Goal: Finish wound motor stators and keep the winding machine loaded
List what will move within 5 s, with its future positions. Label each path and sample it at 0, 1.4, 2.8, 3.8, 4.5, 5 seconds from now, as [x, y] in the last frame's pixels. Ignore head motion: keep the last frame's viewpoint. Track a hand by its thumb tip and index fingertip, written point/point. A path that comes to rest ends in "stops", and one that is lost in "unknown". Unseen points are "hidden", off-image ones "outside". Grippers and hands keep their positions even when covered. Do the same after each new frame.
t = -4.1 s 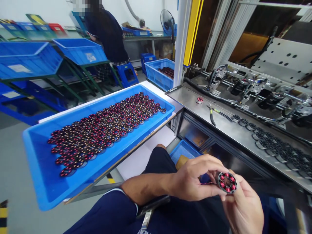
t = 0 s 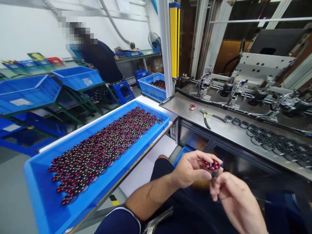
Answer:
red wound motor stator: [213, 168] [217, 179] [179, 163] [176, 151] [205, 165] [203, 167]
green and black cutting pliers: [208, 117] [208, 117] [208, 117] [221, 117] [219, 191] [220, 196]
left hand: [213, 180]/[211, 165] [222, 190]/[227, 174] [184, 172]/[188, 160] [179, 152]/[181, 147] [212, 174]/[209, 159] [210, 176]/[208, 161]
right hand: [227, 176]/[214, 185] [245, 185]/[238, 185] [194, 170]/[189, 172] [221, 112]/[218, 119] [214, 202]/[214, 182] [217, 204]/[215, 184]

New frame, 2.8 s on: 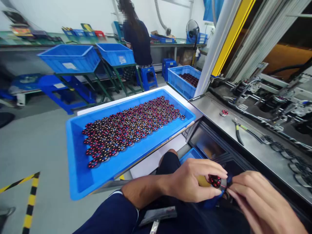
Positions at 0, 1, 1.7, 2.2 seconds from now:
red wound motor stator: [215, 181] [213, 166] [248, 196] [246, 198]
green and black cutting pliers: [242, 131] [264, 139] [246, 225] [246, 232]
left hand: [223, 196]/[229, 182] [221, 170]/[218, 162] [261, 215]/[252, 190] [258, 216]/[252, 192]
right hand: [235, 197]/[228, 198] [271, 134]/[258, 139] outside/[244, 214] outside/[247, 218]

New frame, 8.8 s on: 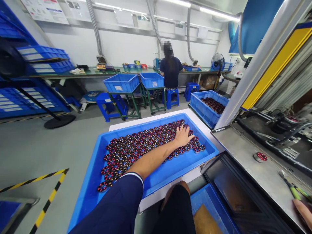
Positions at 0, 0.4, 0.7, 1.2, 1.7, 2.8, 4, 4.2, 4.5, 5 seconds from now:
red wound motor stator: [260, 157] [260, 157] [260, 157] [264, 159] outside outside outside outside outside outside
green and black cutting pliers: hidden [294, 192] [290, 191] [299, 196] outside stops
left hand: [192, 135]/[190, 129] [189, 131]/[187, 126] [225, 141]/[225, 133] [285, 167]/[281, 157] unknown

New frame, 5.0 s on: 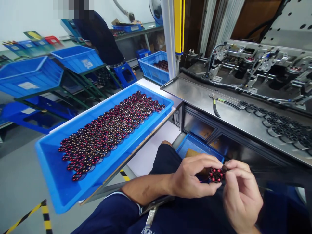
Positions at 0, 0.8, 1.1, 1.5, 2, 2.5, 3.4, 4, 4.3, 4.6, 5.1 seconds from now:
red wound motor stator: [216, 175] [215, 173] [215, 174] [217, 176] [221, 179] [225, 181] [231, 181] [232, 186] [237, 183] [238, 180] [236, 181]
left hand: [223, 186]/[225, 168] [224, 191]/[224, 168] [222, 193]/[224, 171] [222, 193]/[227, 171] [229, 204]/[232, 177] [235, 222]/[235, 175] [233, 191]/[235, 179] [217, 196]/[223, 164] [235, 196]/[232, 178] [243, 208]/[236, 180] [234, 200]/[232, 171]
right hand: [225, 174]/[228, 173] [227, 180]/[227, 186] [229, 185]/[228, 181] [226, 187]/[225, 190] [226, 193]/[233, 183] [235, 195]/[231, 197] [244, 188]/[241, 189] [247, 194]/[245, 193] [253, 194]/[250, 193] [248, 185]/[245, 190] [239, 178]/[232, 179]

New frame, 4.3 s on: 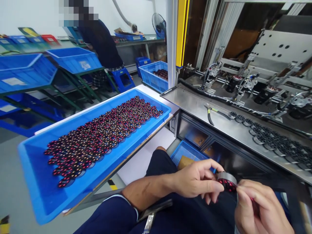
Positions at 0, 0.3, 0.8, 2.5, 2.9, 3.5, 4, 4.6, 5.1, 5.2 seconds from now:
red wound motor stator: [227, 182] [227, 179] [226, 181] hidden [226, 179] [225, 188] [230, 184] [227, 176] [224, 172] [224, 171]
left hand: [225, 192]/[223, 179] [231, 203]/[226, 179] [224, 198]/[223, 172] [199, 167]/[216, 156] [216, 181]/[231, 182] [220, 170]/[230, 216] [210, 152]/[228, 159] [232, 197]/[221, 160] [228, 191]/[223, 155] [227, 190]/[223, 155]
right hand: [239, 191]/[237, 190] [236, 184]/[233, 188] [228, 178]/[223, 180] unknown

